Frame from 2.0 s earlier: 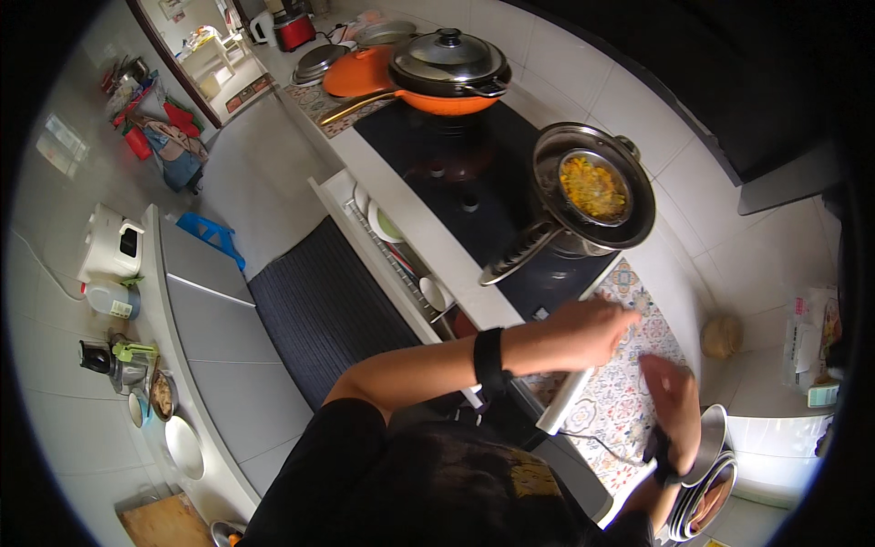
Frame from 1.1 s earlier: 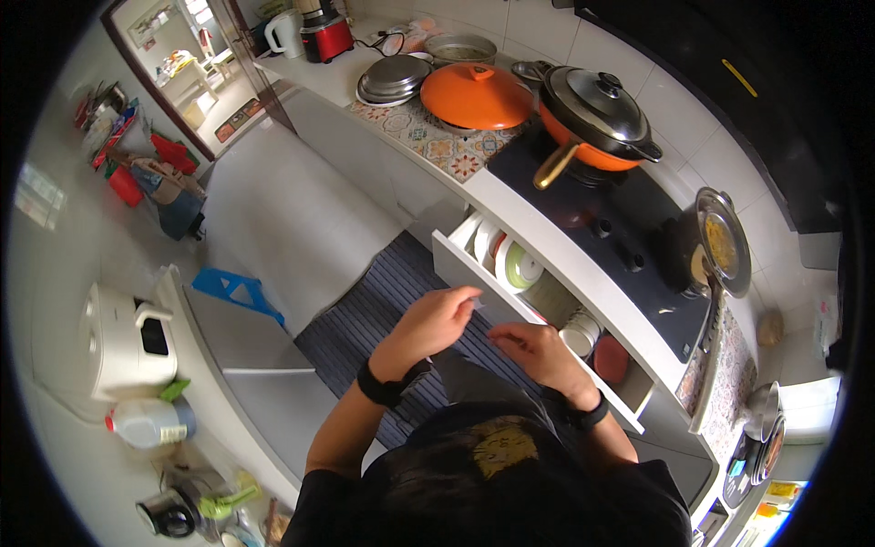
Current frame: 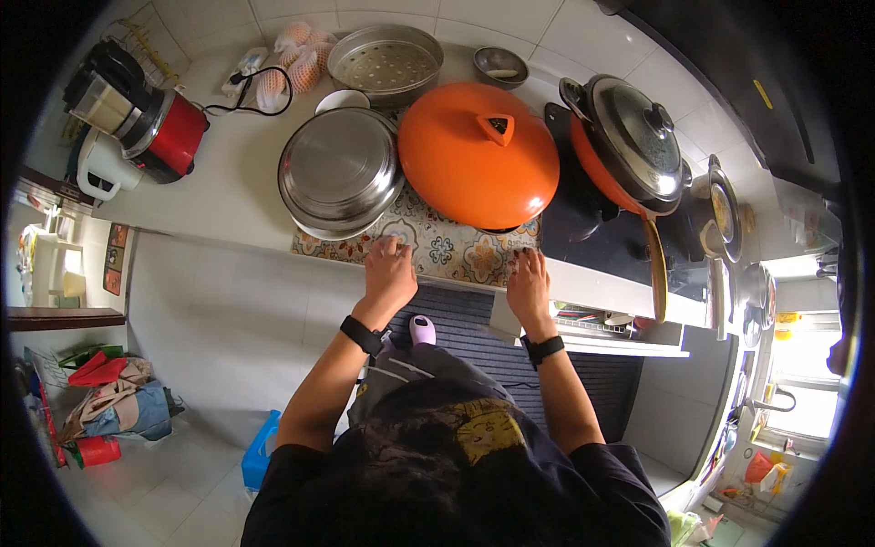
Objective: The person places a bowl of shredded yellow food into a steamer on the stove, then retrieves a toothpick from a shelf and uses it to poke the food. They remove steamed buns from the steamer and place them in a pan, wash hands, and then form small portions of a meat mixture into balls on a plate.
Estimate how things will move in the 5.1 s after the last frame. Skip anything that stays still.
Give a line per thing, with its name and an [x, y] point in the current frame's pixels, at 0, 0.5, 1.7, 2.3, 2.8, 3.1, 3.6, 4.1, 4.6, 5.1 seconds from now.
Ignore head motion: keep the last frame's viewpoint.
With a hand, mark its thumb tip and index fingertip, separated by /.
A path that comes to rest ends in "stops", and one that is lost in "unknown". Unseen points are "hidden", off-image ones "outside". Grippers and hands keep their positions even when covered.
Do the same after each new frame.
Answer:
left hand: [407, 265]/[406, 247] [421, 237]/[414, 214] [143, 308]/[147, 302] [51, 286]/[51, 277] unknown
right hand: [513, 276]/[522, 250] [472, 260]/[472, 249] [141, 302]/[142, 304] [53, 281]/[51, 279] unknown

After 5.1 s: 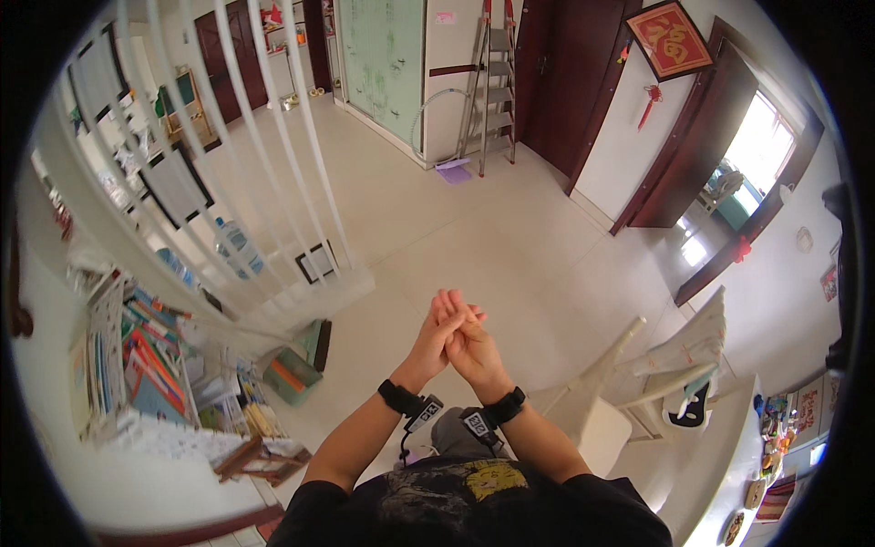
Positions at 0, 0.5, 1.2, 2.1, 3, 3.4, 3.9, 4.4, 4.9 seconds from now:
pale green glass sliding door: [383, 66] [383, 66] [383, 66] [399, 22] [384, 15] stops
left hand: [458, 312]/[460, 291] [419, 128]/[427, 135] [400, 54]/[405, 55] [402, 52]/[408, 47] [416, 42]/[422, 36] [430, 42]/[439, 36] [433, 33]/[437, 28] stops
right hand: [461, 316]/[452, 292] [418, 137]/[416, 126] [403, 56]/[407, 51] [402, 54]/[409, 46] [449, 39]/[455, 39] [435, 32]/[441, 32] [440, 32]/[440, 33] [444, 35]/[439, 38] [441, 35]/[434, 38]

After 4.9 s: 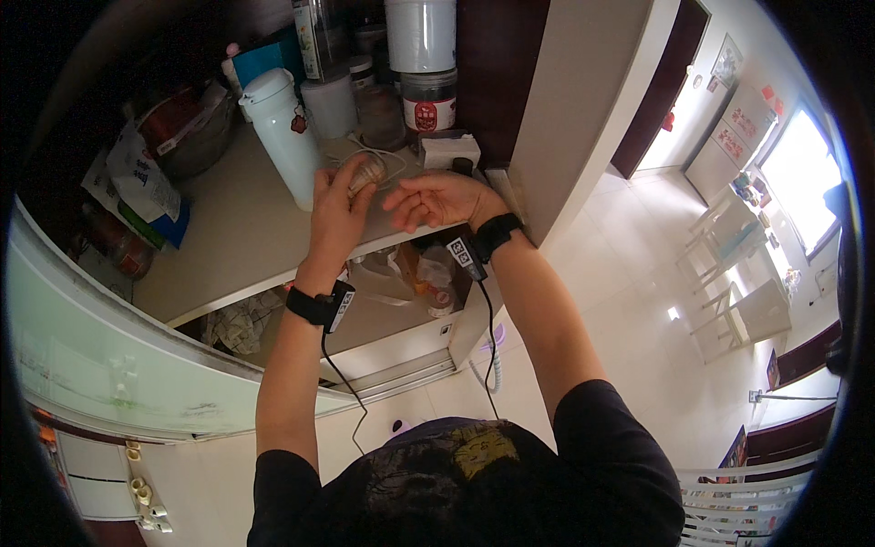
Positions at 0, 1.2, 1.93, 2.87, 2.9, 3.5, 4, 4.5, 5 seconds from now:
small clear toothpick jar: [365, 174] [373, 206] hidden [381, 189] [383, 189] [384, 181] [381, 176] [379, 171] [394, 189]
clear packet of cotton swabs: [500, 187] [504, 190] [410, 114] [382, 154] stops
left hand: [371, 185]/[364, 156] [482, 189]/[503, 153] [384, 136]/[377, 127] [377, 208]/[380, 174] [376, 209]/[382, 173] [355, 199]/[392, 167] [375, 199]/[408, 177] [364, 189]/[389, 156] [400, 202]/[386, 168]
right hand: [406, 179]/[388, 209] [406, 190]/[393, 203] [401, 187]/[385, 200] [428, 182]/[410, 184] [426, 182]/[408, 183] [406, 186]/[392, 184] [406, 194]/[386, 193] [400, 191]/[389, 187] [420, 175]/[420, 170]

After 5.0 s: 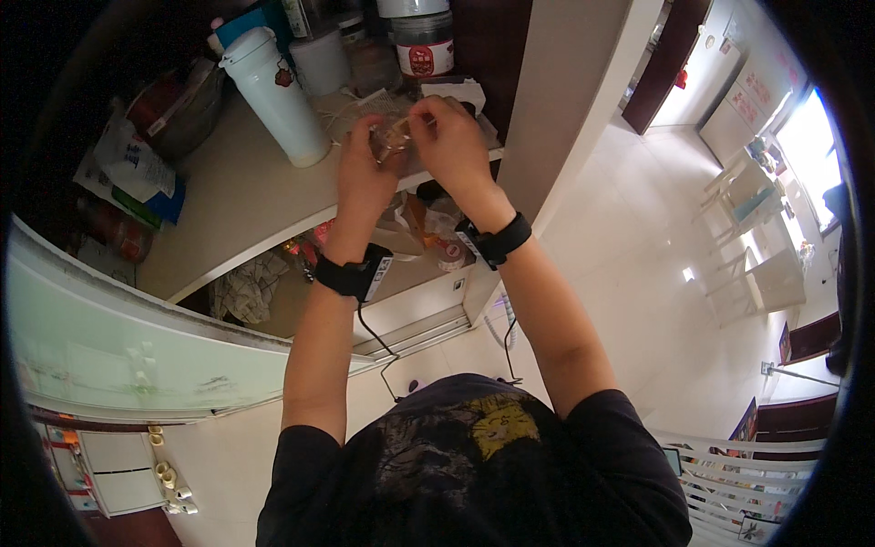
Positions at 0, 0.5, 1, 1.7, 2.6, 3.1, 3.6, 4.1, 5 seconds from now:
pale green glass sliding door: [109, 356] [109, 356] [109, 356] [109, 356] [109, 356] [109, 356] [87, 348] [91, 310] [221, 259]
small clear toothpick jar: [391, 138] [395, 129] [389, 124] [376, 125] [370, 134] [392, 130] stops
wooden toothpick: hidden hidden hidden hidden [402, 112] [424, 96] [297, 197] [334, 229] [565, 241]
left hand: [399, 151]/[382, 118] [411, 146]/[387, 113] [372, 131]/[392, 109] [359, 146]/[375, 101] [383, 153]/[368, 110] [403, 146]/[360, 115] [206, 320]/[169, 330] [264, 316]/[213, 310] [432, 231]/[393, 204]
right hand: [418, 120]/[417, 116] [413, 105]/[414, 97] [403, 133]/[385, 133] [409, 123]/[402, 124] [424, 110]/[426, 102] [462, 96]/[456, 98] [321, 186]/[315, 195] [356, 215]/[346, 225] [588, 245]/[582, 252]

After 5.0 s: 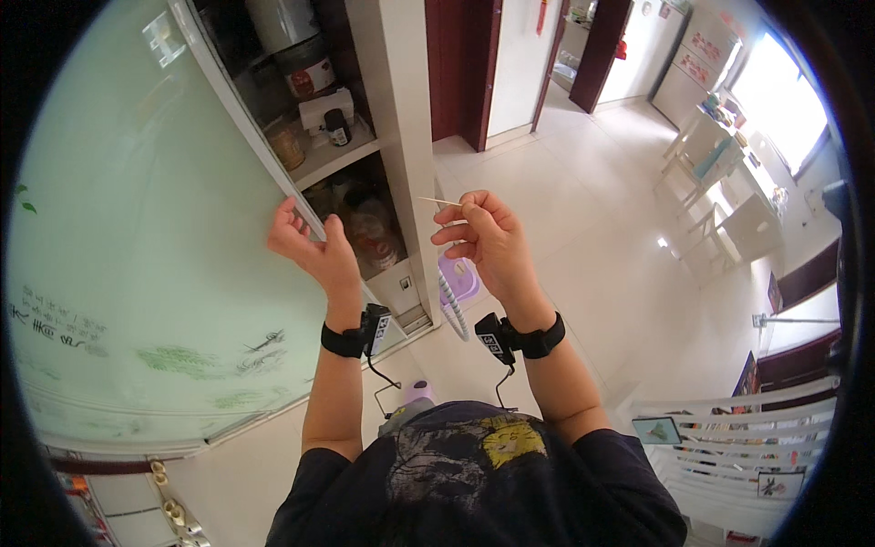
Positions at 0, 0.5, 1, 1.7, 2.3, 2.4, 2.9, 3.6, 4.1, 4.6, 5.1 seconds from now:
pale green glass sliding door: [150, 246] [212, 163] [212, 163] hidden hidden hidden hidden hidden hidden hidden hidden
wooden toothpick: [442, 202] [493, 207] [679, 282] [769, 263] [793, 256] [798, 258] [816, 265] [818, 255] [818, 239] [824, 248] [834, 271]
left hand: [330, 220]/[292, 201] [420, 210]/[409, 161] [656, 202]/[685, 224] [753, 194]/[768, 210] [793, 217]/[801, 234] [800, 222]/[807, 239] [814, 239]/[820, 252] [818, 243]/[821, 253] [817, 231]/[821, 241] [824, 240]/[828, 250] [834, 265]/[836, 275]
right hand: [467, 202]/[461, 209] [515, 211]/[505, 215] [684, 287]/[681, 286] [754, 261]/[755, 262] [793, 261]/[793, 262] [799, 262]/[799, 263] [817, 267]/[817, 268] [819, 258]/[819, 259] [819, 243]/[819, 244] [825, 251]/[825, 252] [833, 273]/[834, 273]

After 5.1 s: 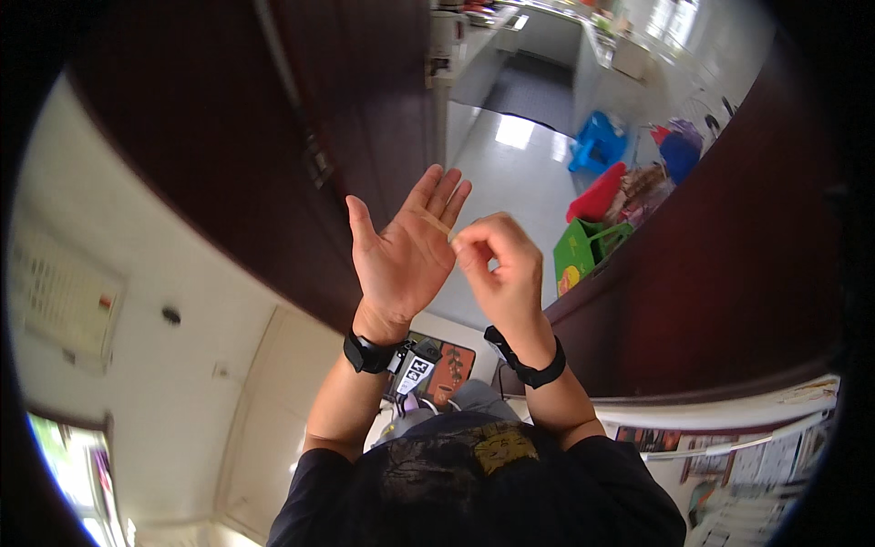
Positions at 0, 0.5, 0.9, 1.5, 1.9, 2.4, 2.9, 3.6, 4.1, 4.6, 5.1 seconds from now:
wooden toothpick: [436, 226] [535, 81] [540, 57] hidden hidden hidden hidden outside outside outside outside
left hand: [350, 193]/[444, 167] [471, 60]/[523, 70] [515, 37]/[544, 47] [563, 30]/[571, 35] [555, 13]/[562, 16] [554, 3]/[559, 4] outside outside outside stops
right hand: [460, 242]/[465, 243] [536, 92]/[538, 90] [545, 60]/[546, 61] [567, 39]/[568, 40] [564, 15]/[562, 16] [561, 3]/[560, 3] outside outside outside stops

